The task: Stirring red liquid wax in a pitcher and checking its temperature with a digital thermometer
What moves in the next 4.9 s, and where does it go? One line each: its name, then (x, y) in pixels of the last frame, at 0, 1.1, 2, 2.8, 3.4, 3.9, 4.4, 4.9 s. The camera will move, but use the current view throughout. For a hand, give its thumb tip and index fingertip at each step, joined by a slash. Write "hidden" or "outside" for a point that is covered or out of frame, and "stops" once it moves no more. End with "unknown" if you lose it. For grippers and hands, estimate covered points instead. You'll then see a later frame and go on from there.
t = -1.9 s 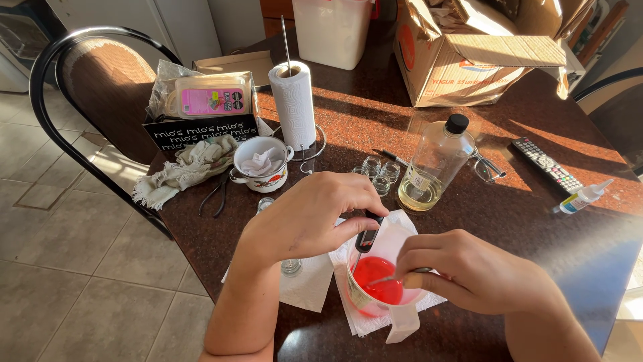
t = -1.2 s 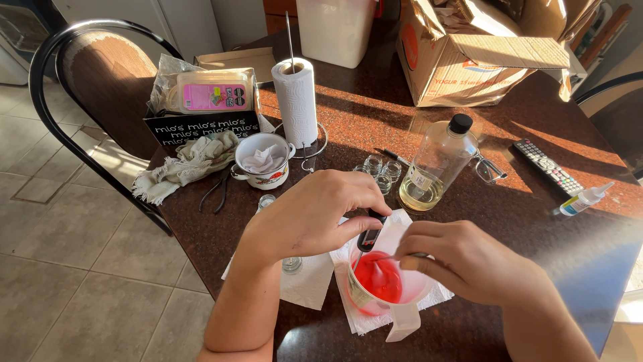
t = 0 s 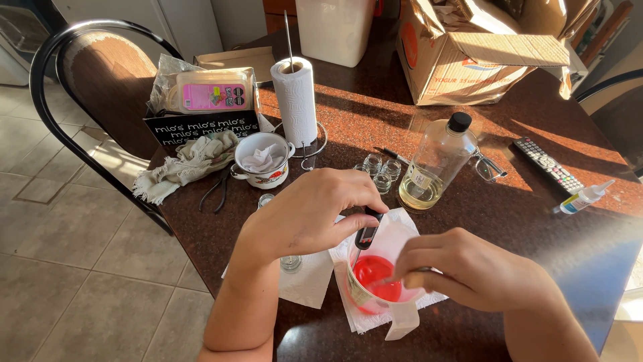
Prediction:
metal stirring knife: (396, 278) (391, 255) (391, 257) (394, 252) (391, 272) (397, 277) (406, 285) (402, 283)
right hand: (408, 281)/(400, 289) (400, 262)/(396, 263) (400, 263)/(397, 265) (404, 255)/(399, 258) (407, 275)/(404, 282) (413, 274)/(407, 285) stops

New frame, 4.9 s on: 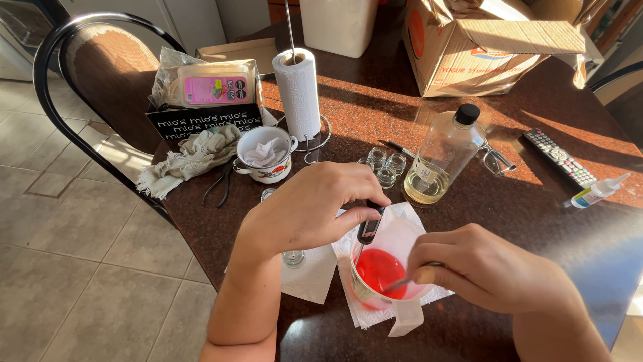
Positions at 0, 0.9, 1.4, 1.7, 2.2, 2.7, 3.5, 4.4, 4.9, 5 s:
metal stirring knife: (406, 280) (397, 279) (399, 271) (412, 283) (417, 283) (410, 274) (394, 252) (410, 259) (401, 280) (405, 275)
left hand: (379, 216)/(384, 210) (380, 218)/(383, 211) (378, 219)/(383, 211) (373, 215)/(378, 209) (374, 220)/(378, 212) (369, 218)/(373, 213) (366, 216)/(373, 209) (366, 218)/(375, 214) (366, 216)/(371, 212) (365, 215)/(370, 210)
right hand: (418, 277)/(409, 283) (414, 278)/(410, 286) (416, 267)/(407, 272) (419, 273)/(410, 281) (425, 274)/(420, 278) (414, 267)/(413, 273) (405, 250)/(402, 251) (404, 248)/(408, 252) (397, 279)/(390, 280) (398, 271)/(398, 271)

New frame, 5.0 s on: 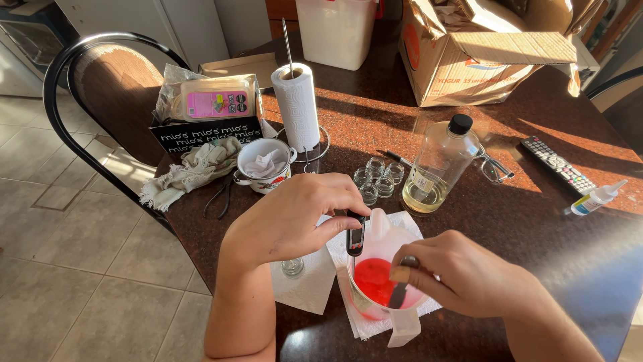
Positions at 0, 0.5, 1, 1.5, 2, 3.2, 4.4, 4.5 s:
metal stirring knife: (402, 284) (407, 281) (401, 268) (395, 262) (399, 266) (402, 279) (387, 258) (387, 258)
right hand: (394, 280)/(395, 280) (398, 282)/(399, 280) (396, 269)/(402, 268) (393, 262)/(399, 263) (395, 260)/(403, 263) (399, 275)/(396, 279) (392, 262)/(386, 255) (392, 261)/(388, 258)

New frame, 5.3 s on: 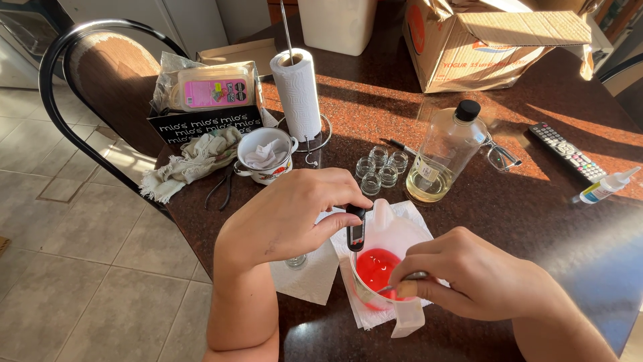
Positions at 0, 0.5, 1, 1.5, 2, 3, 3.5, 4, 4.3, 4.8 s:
metal stirring knife: (397, 285) (391, 273) (404, 254) (415, 273) (408, 285) (407, 259) (398, 269) (394, 268) (413, 259) (416, 272)
right hand: (402, 292)/(392, 293) (402, 282)/(392, 281) (405, 255)/(410, 256) (408, 263)/(413, 265) (412, 283)/(407, 289) (409, 262)/(405, 262) (407, 275)/(401, 279) (404, 272)/(396, 276) (409, 250)/(411, 253) (411, 265)/(413, 265)

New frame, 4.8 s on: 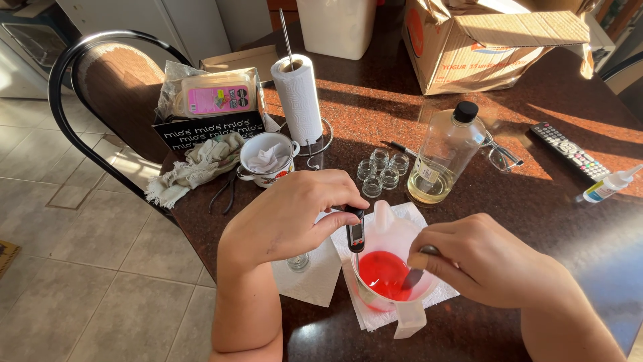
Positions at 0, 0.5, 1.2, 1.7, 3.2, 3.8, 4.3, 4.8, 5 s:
metal stirring knife: (417, 271) (414, 279) (420, 271) (417, 266) (403, 254) (419, 275) (398, 253) (396, 269) (413, 262)
right hand: (411, 264)/(414, 265) (412, 271)/(411, 272) (413, 266)/(417, 268) (411, 254)/(411, 261) (408, 257)/(401, 258) (416, 269)/(417, 272) (402, 256)/(397, 257) (405, 270)/(396, 274) (412, 253)/(413, 255)

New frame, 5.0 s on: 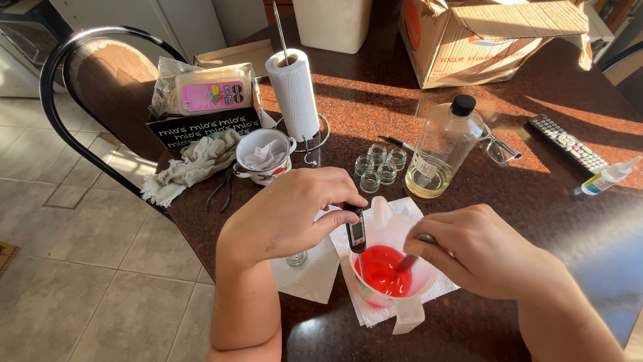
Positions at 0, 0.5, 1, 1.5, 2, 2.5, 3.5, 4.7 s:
metal stirring knife: (411, 257) (397, 251) (395, 251) (391, 264) (402, 277) (407, 269) (415, 259) (393, 254)
right hand: (410, 249)/(411, 251) (399, 253)/(397, 253) (400, 252)/(397, 254) (398, 266)/(389, 266) (411, 274)/(407, 282) (408, 259)/(404, 265) (412, 252)/(416, 255) (402, 258)/(394, 259)

